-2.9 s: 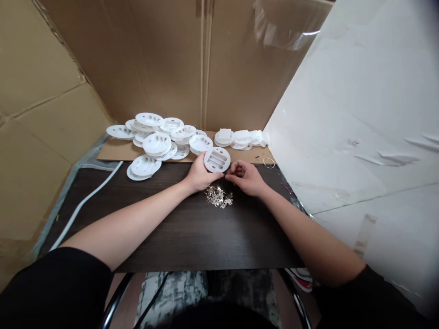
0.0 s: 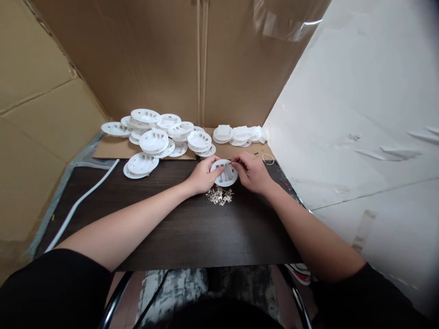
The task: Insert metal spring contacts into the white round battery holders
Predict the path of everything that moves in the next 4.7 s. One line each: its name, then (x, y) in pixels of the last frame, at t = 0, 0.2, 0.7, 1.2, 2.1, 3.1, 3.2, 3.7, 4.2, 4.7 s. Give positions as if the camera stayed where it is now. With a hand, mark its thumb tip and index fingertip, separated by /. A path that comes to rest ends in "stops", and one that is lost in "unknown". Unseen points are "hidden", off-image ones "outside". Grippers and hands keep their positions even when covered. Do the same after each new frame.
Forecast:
left hand: (227, 168)/(223, 166) (227, 170)/(225, 169) (224, 174)/(226, 171) (223, 173)/(225, 171) (224, 171)/(225, 167) (224, 166)/(216, 167) (223, 166)/(216, 167) (222, 168)/(215, 169) (222, 167)/(215, 168) (226, 163)/(218, 168)
right hand: (234, 164)/(232, 167) (234, 166)/(232, 169) (231, 169)/(229, 171) (231, 171)/(226, 169) (228, 175)/(227, 176) (222, 174)/(220, 165) (222, 174)/(219, 165) (222, 175)/(219, 167) (220, 174)/(221, 168) (224, 170)/(226, 168)

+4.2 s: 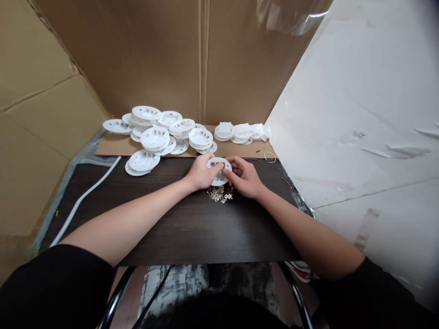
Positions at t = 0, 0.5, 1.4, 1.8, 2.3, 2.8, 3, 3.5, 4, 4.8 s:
left hand: (223, 165)/(216, 166) (228, 160)/(219, 165) (229, 160)/(224, 168) (229, 160)/(224, 168) (228, 159)/(222, 168) (230, 160)/(223, 166) (230, 161)/(224, 167) (230, 160)/(223, 167) (228, 165)/(218, 164) (226, 171)/(228, 165)
right hand: (222, 171)/(222, 165) (225, 167)/(227, 166) (228, 165)/(230, 169) (229, 165)/(231, 169) (228, 164)/(229, 166) (229, 164)/(231, 168) (230, 164)/(232, 168) (229, 165)/(231, 168) (229, 162)/(231, 166) (226, 166)/(230, 171)

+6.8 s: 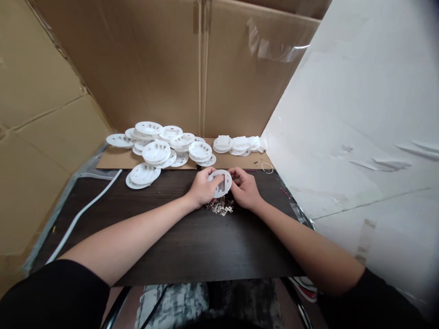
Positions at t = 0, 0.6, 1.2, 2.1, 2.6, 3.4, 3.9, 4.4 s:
white round battery holder: (220, 183) (220, 183) (220, 184) (221, 187) (221, 186) (224, 179) (223, 177) (220, 171)
left hand: (228, 175)/(219, 177) (226, 176)/(220, 178) (225, 178)/(219, 179) (226, 181)/(218, 181) (224, 180)/(217, 181) (221, 181)/(219, 175) (222, 177)/(219, 171) (220, 172)/(213, 169)
right hand: (224, 180)/(225, 178) (225, 180)/(226, 179) (229, 175)/(226, 177) (226, 175)/(224, 182) (226, 175)/(226, 183) (231, 167)/(233, 178) (232, 166)/(231, 174) (228, 169)/(232, 177)

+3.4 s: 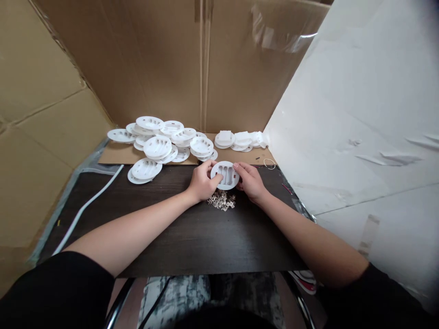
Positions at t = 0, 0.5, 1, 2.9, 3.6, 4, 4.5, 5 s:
white round battery holder: (225, 175) (225, 173) (221, 167) (202, 146) stops
left hand: (222, 176)/(220, 171) (224, 173)/(220, 167) (222, 168)/(215, 165) (206, 154)/(195, 162) (228, 186)/(217, 189) stops
right hand: (233, 163)/(235, 174) (234, 162)/(232, 170) (230, 165)/(234, 172) (229, 170)/(230, 168) (226, 158)/(226, 142) (224, 156)/(227, 138) (221, 153)/(215, 135) (222, 151)/(220, 135)

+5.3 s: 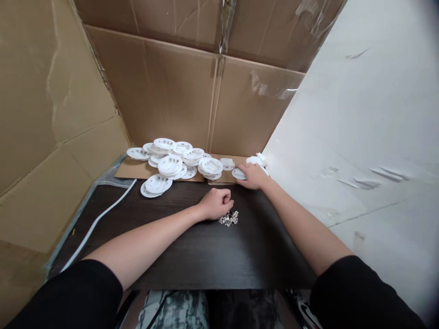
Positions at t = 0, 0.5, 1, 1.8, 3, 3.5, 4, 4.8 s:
white round battery holder: (227, 164) (227, 164) (229, 164) (229, 187) (223, 183) stops
white round battery holder: (240, 174) (244, 185) (260, 192) stops
left hand: (232, 202)/(223, 204) (232, 203)/(224, 205) (232, 202)/(224, 203) (227, 183)/(225, 188) (222, 180)/(221, 185) stops
right hand: (237, 179)/(235, 167) (239, 180)/(241, 169) (230, 167)/(229, 160) (233, 185)/(230, 188) (222, 209)/(221, 208) (222, 210)/(220, 209) (222, 211)/(220, 210) (228, 199)/(228, 201)

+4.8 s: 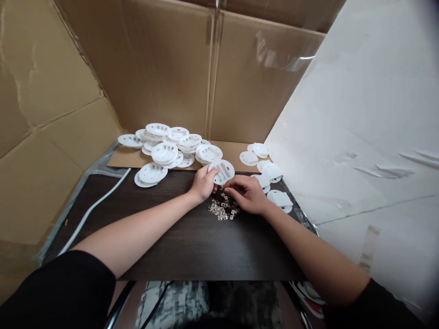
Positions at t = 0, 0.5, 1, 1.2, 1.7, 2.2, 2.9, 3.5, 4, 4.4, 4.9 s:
small metal spring contact: (224, 188) (224, 188) (229, 181) (230, 177) (227, 177) (227, 180) (230, 177) (230, 178) stops
left hand: (222, 168)/(219, 174) (220, 165)/(218, 171) (224, 177)/(222, 171) (224, 175)/(222, 171) (228, 178)/(223, 179) (230, 176)/(224, 173) (230, 175)/(227, 179) (230, 169)/(229, 181) (230, 169)/(228, 179) (230, 170)/(229, 178) (229, 177)/(227, 173)
right hand: (226, 189)/(226, 191) (227, 189)/(227, 192) (232, 184)/(231, 184) (233, 179)/(232, 180) (231, 179)/(230, 180) (228, 183)/(227, 180) (233, 177)/(232, 180) (235, 180)/(230, 183) (233, 183)/(225, 183) (230, 184)/(226, 185) (230, 182)/(231, 183)

